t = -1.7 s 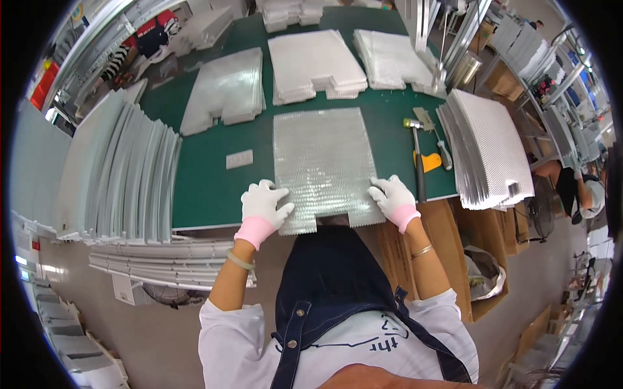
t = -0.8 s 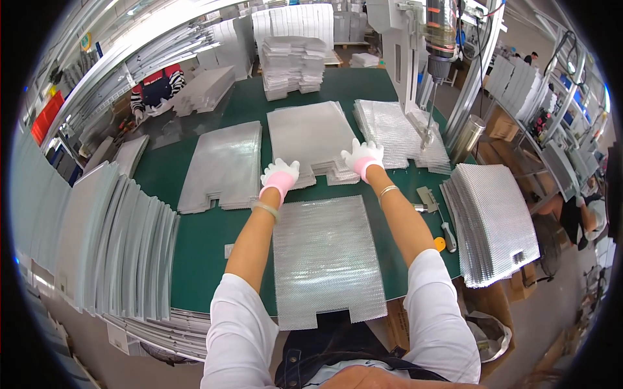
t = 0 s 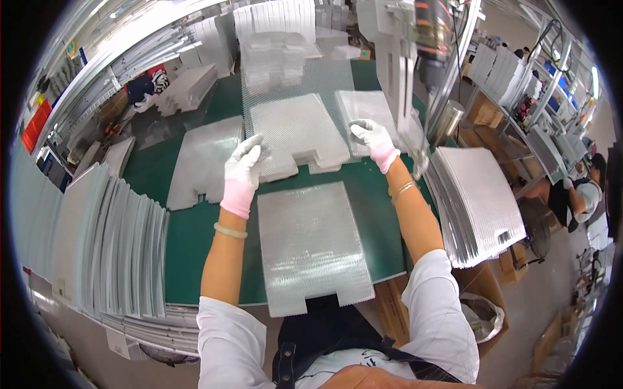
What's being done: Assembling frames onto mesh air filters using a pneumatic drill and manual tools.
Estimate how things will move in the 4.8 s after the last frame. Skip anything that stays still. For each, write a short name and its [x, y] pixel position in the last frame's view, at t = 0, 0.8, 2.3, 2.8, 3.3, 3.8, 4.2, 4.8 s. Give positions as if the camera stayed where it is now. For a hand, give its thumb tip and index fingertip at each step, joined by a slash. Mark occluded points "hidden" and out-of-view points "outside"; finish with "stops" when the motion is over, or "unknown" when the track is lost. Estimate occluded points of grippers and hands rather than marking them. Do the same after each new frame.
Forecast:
fine notched mesh sheet: [300, 109] [309, 243] [311, 241] [313, 236] stops
left hand: [256, 149]/[257, 138] [276, 282]/[257, 263] [281, 281]/[260, 265] [284, 279]/[259, 256] [271, 274]/[268, 265] [269, 268]/[262, 264] [275, 269]/[265, 267] [274, 269]/[266, 268]
right hand: [352, 127]/[352, 124] [363, 266]/[367, 244] [361, 264]/[369, 246] [363, 263]/[376, 251] [465, 245]/[472, 236] [504, 227]/[520, 210] [506, 221]/[516, 212] [519, 205]/[520, 201]

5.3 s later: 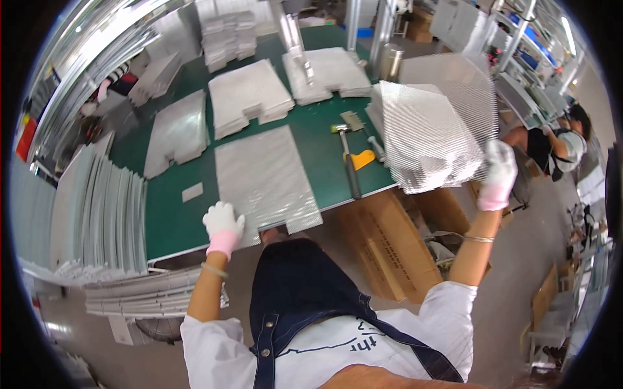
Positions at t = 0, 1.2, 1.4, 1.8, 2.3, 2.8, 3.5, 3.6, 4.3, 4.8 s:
coarse notched mesh sheet: [443, 115] [268, 160] [255, 175] [264, 181] [266, 186] stops
left hand: [241, 219]/[229, 214] [209, 210]/[209, 203] [225, 227]/[210, 213] [232, 223]/[218, 211] [236, 226]/[221, 214] [236, 226]/[221, 213] [239, 227]/[220, 212] [238, 226]/[219, 211] [238, 228]/[221, 211] [238, 226]/[237, 212]
right hand: [493, 142]/[490, 140] [336, 177]/[333, 174] [306, 196]/[315, 176] [308, 201]/[318, 183] [310, 206]/[319, 189] [309, 206]/[320, 188] [308, 209]/[322, 197] [308, 208]/[322, 195] [308, 207]/[320, 184] [306, 210]/[303, 198]

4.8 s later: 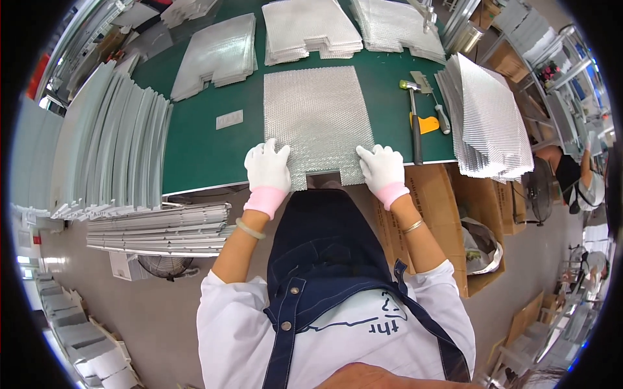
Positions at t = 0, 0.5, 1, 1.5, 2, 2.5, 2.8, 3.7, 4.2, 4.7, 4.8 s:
gray-green plastic latch: [422, 82] [422, 82] [414, 81] [400, 89] [377, 102] [336, 212] [325, 197] [321, 192] [324, 195] stops
left hand: [284, 164]/[286, 147] [286, 178]/[302, 181] [290, 180]/[300, 183] [292, 180]/[301, 185] [295, 175]/[305, 178] [300, 182]/[306, 188] [301, 183]/[304, 189] [298, 185]/[301, 190] [310, 194]/[314, 194] [308, 197]/[311, 198] [308, 198]/[310, 199]
right hand: [364, 161]/[363, 147] [359, 159]/[358, 151] [411, 80]/[418, 82] [419, 61]/[424, 63] [382, 121]/[383, 110] [341, 205]/[337, 203] [334, 189]/[326, 190] [330, 183]/[327, 187] [332, 185]/[326, 187] [345, 180]/[341, 186] [345, 180]/[341, 190]

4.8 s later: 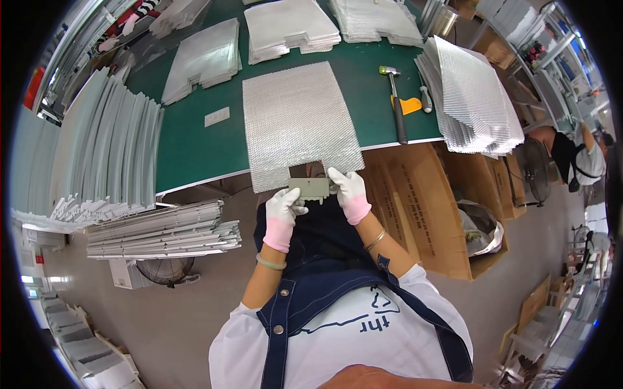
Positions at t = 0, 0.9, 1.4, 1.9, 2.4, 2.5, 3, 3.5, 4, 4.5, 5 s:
coarse notched mesh sheet: [298, 122] [300, 129] [295, 133] [279, 133] [280, 134] [280, 133] [279, 135] [281, 122] stops
gray-green plastic latch: [309, 189] [307, 186] [299, 187] [278, 191] [280, 193] [280, 192] [281, 190] [289, 170] stops
left hand: [295, 189]/[298, 191] [303, 187]/[309, 180] [300, 188]/[309, 184] [286, 185]/[287, 181] [286, 186]/[287, 183] [286, 186]/[288, 184] [282, 185]/[289, 176] [249, 195]/[263, 195] [244, 176]/[252, 181] [214, 202]/[210, 195] [215, 204]/[216, 202]
right hand: [331, 168]/[328, 179] [329, 180]/[328, 190] [326, 192]/[321, 195] [279, 176]/[264, 161] [279, 178]/[262, 167] [279, 177]/[262, 168] [277, 164]/[259, 153] [344, 136]/[343, 129] [354, 151]/[349, 163] [336, 188]/[332, 191] [335, 203]/[332, 205]

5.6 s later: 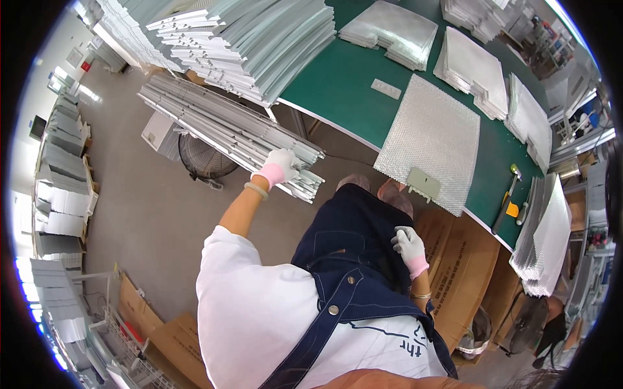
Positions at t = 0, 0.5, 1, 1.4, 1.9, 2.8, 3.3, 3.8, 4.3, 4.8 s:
long aluminum frame strip: hidden [233, 134] [251, 161] [303, 146] [380, 256] [434, 264] [422, 275] [421, 274] [420, 272] [423, 266]
left hand: [293, 172]/[296, 169] [297, 169]/[298, 167] [377, 216]/[378, 209] [262, 123]/[272, 118] [246, 136]/[258, 136] [352, 203]/[351, 191] [442, 211]/[441, 216] [443, 192]/[444, 194] [445, 194]/[445, 198] [403, 162]/[403, 168]
right hand: [398, 232]/[394, 230] [387, 236]/[384, 233] [331, 205]/[332, 178] [483, 203]/[470, 181] [522, 214]/[515, 202] [487, 175]/[478, 174] [461, 212]/[456, 203] [458, 211]/[452, 203] [455, 204]/[449, 200] [452, 199]/[449, 203]

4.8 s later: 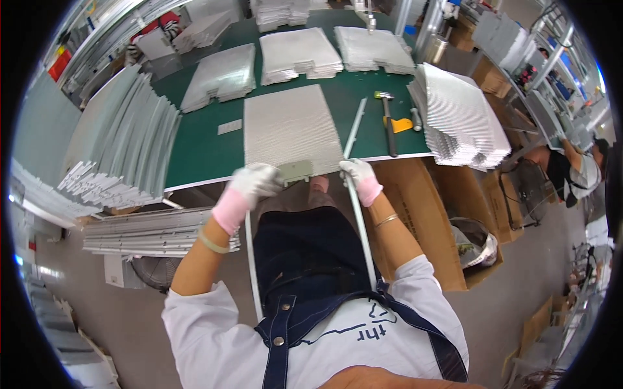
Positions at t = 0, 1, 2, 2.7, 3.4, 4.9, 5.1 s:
coarse notched mesh sheet: [290, 131] [290, 131] [290, 140] [293, 150] [294, 154] [297, 161] [291, 101]
gray-green plastic latch: [296, 171] [296, 171] [296, 171] [296, 191] [297, 196] [301, 205] [302, 200]
long aluminum frame strip: [362, 231] [367, 230] [364, 237] [364, 238] [365, 239] [367, 231] [385, 213]
left hand: [261, 171]/[267, 175] [251, 182]/[253, 187] [254, 192]/[254, 195] [254, 192]/[259, 189] [254, 192]/[259, 189] [253, 172]/[256, 174] [227, 148]/[232, 141]
right hand: [338, 163]/[339, 168] [342, 163]/[343, 167] [338, 173]/[339, 174] [337, 172]/[327, 171] [335, 164]/[333, 167] [344, 155]/[336, 154] [371, 126]/[361, 125]

